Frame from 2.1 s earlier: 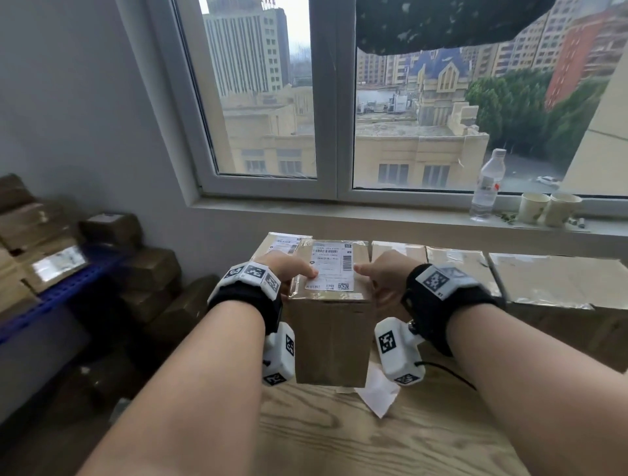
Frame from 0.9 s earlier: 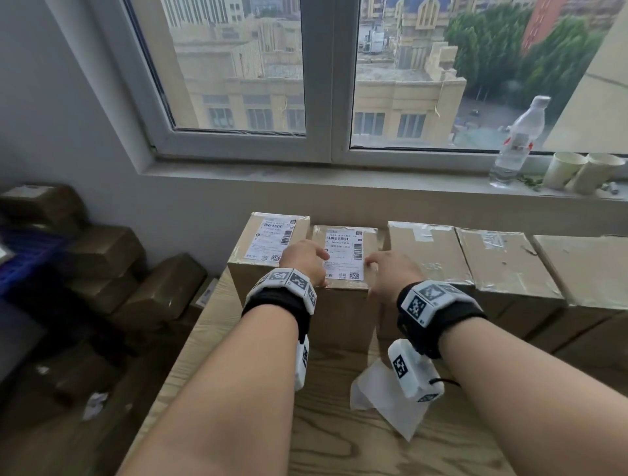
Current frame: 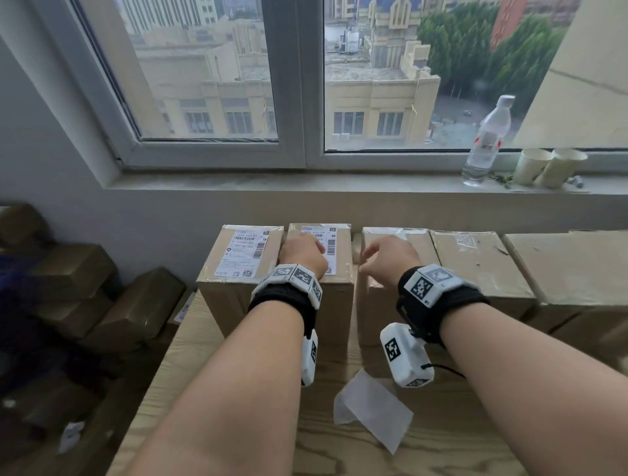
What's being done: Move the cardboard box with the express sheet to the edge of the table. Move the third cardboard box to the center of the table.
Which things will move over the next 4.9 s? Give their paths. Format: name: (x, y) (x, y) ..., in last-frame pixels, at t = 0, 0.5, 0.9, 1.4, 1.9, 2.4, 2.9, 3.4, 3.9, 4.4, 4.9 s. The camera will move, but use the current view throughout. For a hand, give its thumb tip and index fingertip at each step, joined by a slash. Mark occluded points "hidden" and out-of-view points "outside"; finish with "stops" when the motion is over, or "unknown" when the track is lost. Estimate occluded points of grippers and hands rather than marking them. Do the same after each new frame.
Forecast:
tall cardboard box with label: (325, 280) (308, 279) stops
taped cardboard box: (385, 285) (385, 285) (429, 296) (425, 311) (427, 316) (431, 329) (442, 357) (446, 390) (453, 378) (443, 377) (458, 387)
scuffed taped cardboard box: (481, 280) (481, 280) (481, 280) (492, 288) (470, 290) (470, 290) (470, 290) (470, 290) (466, 305) (468, 299) (473, 292)
left hand: (310, 256)/(324, 247) (400, 278)/(379, 251) (402, 302)/(374, 252) (401, 344)/(352, 275) (397, 356)/(363, 308) (390, 355)/(361, 321) (389, 368)/(362, 330) (393, 379)/(359, 363) (429, 376)/(377, 284) (416, 372)/(367, 295) (403, 365)/(363, 325)
right hand: (368, 265)/(365, 260) (443, 270)/(437, 267) (455, 288)/(453, 292) (454, 313)/(468, 317) (439, 324)/(454, 339) (442, 342)/(454, 345) (457, 353)/(458, 337) (469, 400)/(468, 402) (496, 346)/(476, 310) (471, 326)/(454, 313) (465, 346)/(462, 356)

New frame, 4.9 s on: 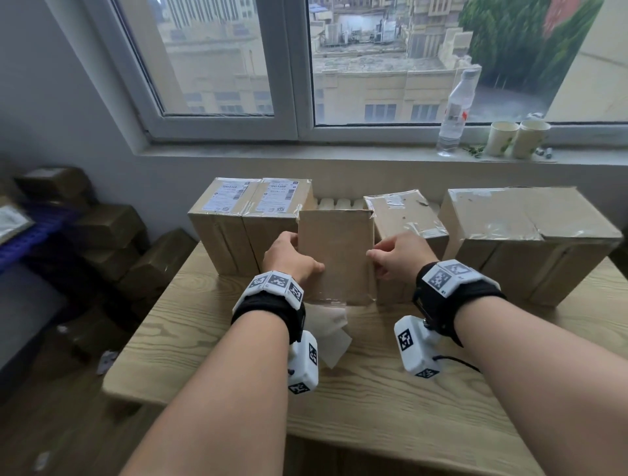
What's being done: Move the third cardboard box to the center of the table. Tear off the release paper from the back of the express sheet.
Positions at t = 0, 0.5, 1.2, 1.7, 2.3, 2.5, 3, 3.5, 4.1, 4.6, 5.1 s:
taped cardboard box: (336, 257) (343, 285) (415, 327) (432, 326) (428, 322) (428, 322) (426, 320) (428, 321) (427, 323) (428, 326) (434, 332)
printed express sheet: hidden hidden hidden (528, 354) (528, 354) (511, 352) (499, 359) (491, 366) (504, 354) (527, 328) (566, 290)
stack of express sheets: (528, 327) (528, 327) (528, 327) (528, 327) (528, 327) (505, 360) (491, 369) (484, 381) (499, 384) stops
left hand: (322, 264)/(300, 239) (315, 234)/(305, 235) (390, 299)/(382, 294) (422, 280)/(398, 276) (425, 280)/(404, 275) (423, 279)/(402, 275) (422, 278)/(401, 273) (423, 279)/(402, 273) (418, 279)/(401, 275) (424, 284)/(399, 271) (442, 236)/(451, 232)
right hand: (368, 251)/(368, 261) (379, 222)/(386, 240) (464, 285)/(467, 304) (509, 318)/(505, 331) (483, 369)/(485, 364) (487, 372)/(485, 370) (471, 393)/(485, 337) (466, 390)/(484, 353) (514, 346)/(503, 335) (525, 298)/(526, 318) (559, 250)/(544, 241)

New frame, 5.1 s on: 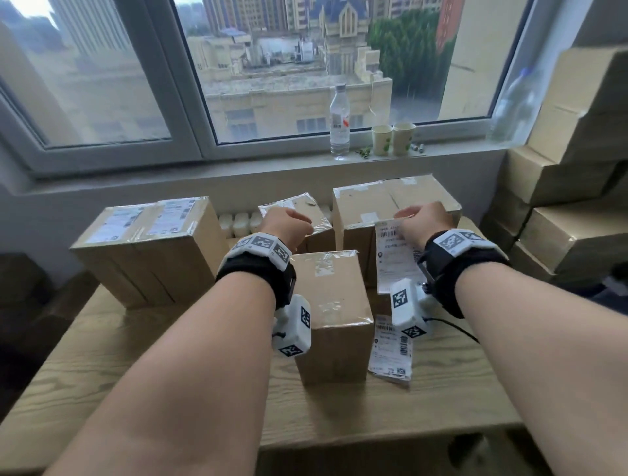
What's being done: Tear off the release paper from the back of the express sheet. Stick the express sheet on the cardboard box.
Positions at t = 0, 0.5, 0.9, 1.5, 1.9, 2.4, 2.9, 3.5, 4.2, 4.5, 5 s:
printed express sheet: (395, 257) (347, 247) (325, 251) (328, 244) (308, 238) (286, 222) (259, 245) (272, 242) (307, 246) (312, 266) (318, 286)
white release paper: hidden hidden hidden hidden hidden (264, 248) (224, 305) hidden hidden hidden hidden
left hand: (310, 230)/(315, 225) (323, 215)/(326, 212) (305, 206)/(307, 207) (303, 218)/(314, 212) (304, 217)/(302, 208) (246, 256)/(244, 253) (194, 323)/(194, 325) (245, 252)/(245, 258) (297, 259)/(294, 253) (303, 282)/(290, 265) (321, 300)/(309, 284)
right hand: (400, 226)/(390, 221) (341, 223)/(337, 212) (324, 219)/(326, 213) (316, 215)/(318, 210) (313, 214)/(312, 202) (312, 223)/(311, 206) (291, 242)/(288, 222) (304, 239)/(300, 218) (336, 245)/(345, 238) (342, 273)/(343, 260) (338, 298)/(336, 274)

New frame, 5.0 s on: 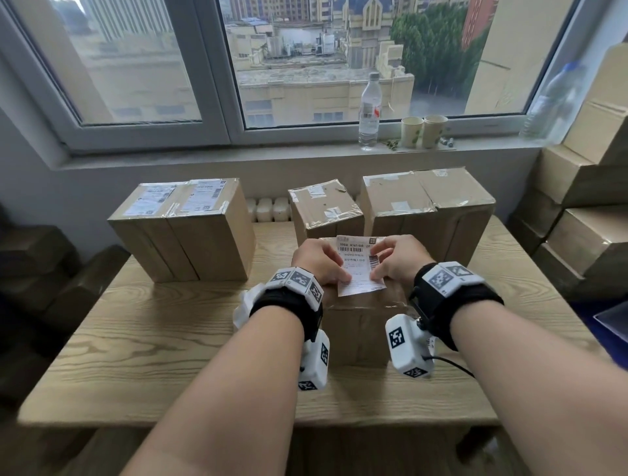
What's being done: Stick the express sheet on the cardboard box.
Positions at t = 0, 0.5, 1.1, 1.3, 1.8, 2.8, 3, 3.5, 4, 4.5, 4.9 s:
taped cardboard box: (357, 306) (357, 306) (357, 306) (357, 306) (357, 306) (359, 305) (359, 304) (313, 292) (264, 241) (266, 215) (264, 219)
printed express sheet: (358, 265) (358, 269) (359, 273) (359, 272) (360, 274) (360, 277) (360, 275) (308, 252) (260, 209) (262, 188) (261, 192)
left hand: (353, 283)/(343, 266) (351, 285)/(339, 271) (349, 280)/(331, 260) (347, 260)/(334, 232) (352, 259)/(335, 239) (338, 246)/(323, 248) (337, 256)/(326, 273) (277, 253)/(270, 265) (228, 211)/(224, 216) (234, 202)/(240, 190) (237, 212)/(237, 188)
right hand: (370, 282)/(368, 259) (369, 282)/(370, 255) (375, 273)/(367, 242) (369, 254)/(364, 238) (363, 258)/(374, 243) (374, 244)/(388, 252) (376, 249)/(390, 271) (326, 241)/(347, 260) (282, 193)/(296, 215) (279, 189)/(285, 199) (283, 197)/(290, 197)

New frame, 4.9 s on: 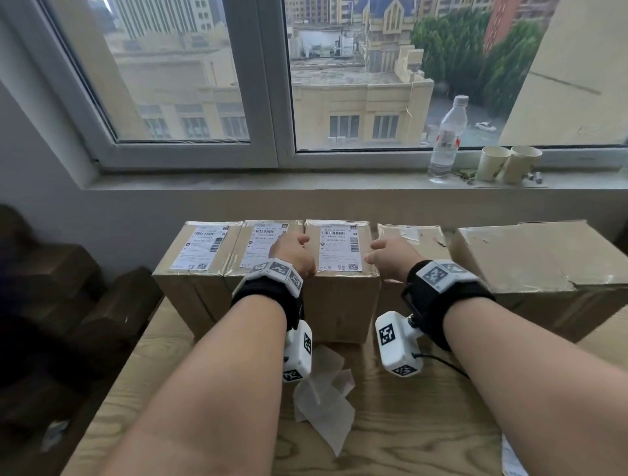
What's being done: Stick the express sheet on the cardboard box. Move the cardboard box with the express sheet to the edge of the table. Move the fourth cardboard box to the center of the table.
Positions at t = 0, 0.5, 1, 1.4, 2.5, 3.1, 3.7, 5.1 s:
scuffed taped cardboard box: (412, 261) (412, 261) (412, 261) (418, 280) (449, 371) (452, 365) (453, 363) (469, 379)
printed express sheet: (511, 459) (511, 459) (511, 459) (511, 459) (511, 459) (531, 442) (507, 440) outside
stack of express sheets: (511, 461) (511, 461) (511, 461) (511, 461) (511, 461) (511, 461) (517, 453) outside
left hand: (312, 274)/(307, 238) (314, 261)/(320, 245) (394, 261)/(390, 243) (397, 271)/(396, 252) (417, 345)/(393, 329) (440, 340)/(411, 337) (428, 337)/(408, 335) (370, 361)/(384, 379)
right hand: (373, 259)/(375, 256) (379, 260)/(380, 255) (430, 269)/(436, 252) (439, 282)/(444, 264) (513, 358)/(503, 348) (500, 450)/(507, 436) (501, 463)/(498, 450) outside

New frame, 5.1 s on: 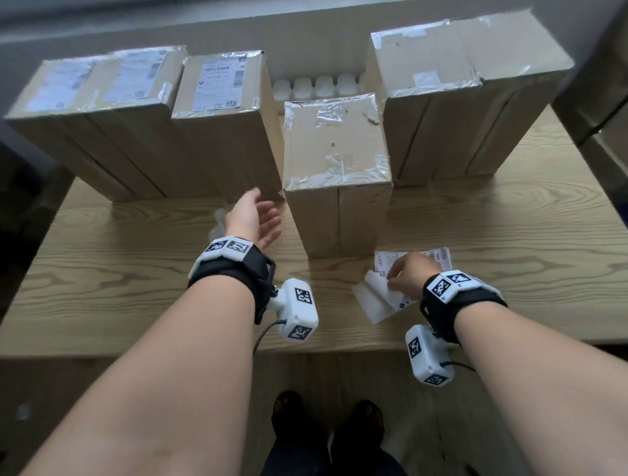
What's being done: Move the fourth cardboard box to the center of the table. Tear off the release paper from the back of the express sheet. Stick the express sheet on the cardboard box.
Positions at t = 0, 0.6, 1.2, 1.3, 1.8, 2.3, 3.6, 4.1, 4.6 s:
printed express sheet: (389, 292) (357, 288) (353, 287) (349, 288) (333, 272) (315, 184) (241, 127) (250, 111) (255, 144)
white release paper: hidden hidden hidden hidden hidden hidden (253, 159) (214, 163) (233, 222)
stack of express sheets: (414, 267) (435, 294) stops
left hand: (260, 190)/(277, 206) (356, 255)/(347, 269) (324, 276)/(318, 282) (317, 279)/(312, 284) (291, 279)/(289, 277) (271, 183)/(281, 191) (251, 98)/(242, 75) (189, 174)/(185, 180) (193, 209)/(190, 207)
right hand: (391, 283)/(388, 284) (354, 275)/(354, 273) (370, 267)/(370, 271) (373, 268)/(374, 273) (356, 269)/(366, 263) (345, 195)/(351, 193) (267, 99)/(279, 72) (290, 100)/(274, 80) (277, 118)/(276, 88)

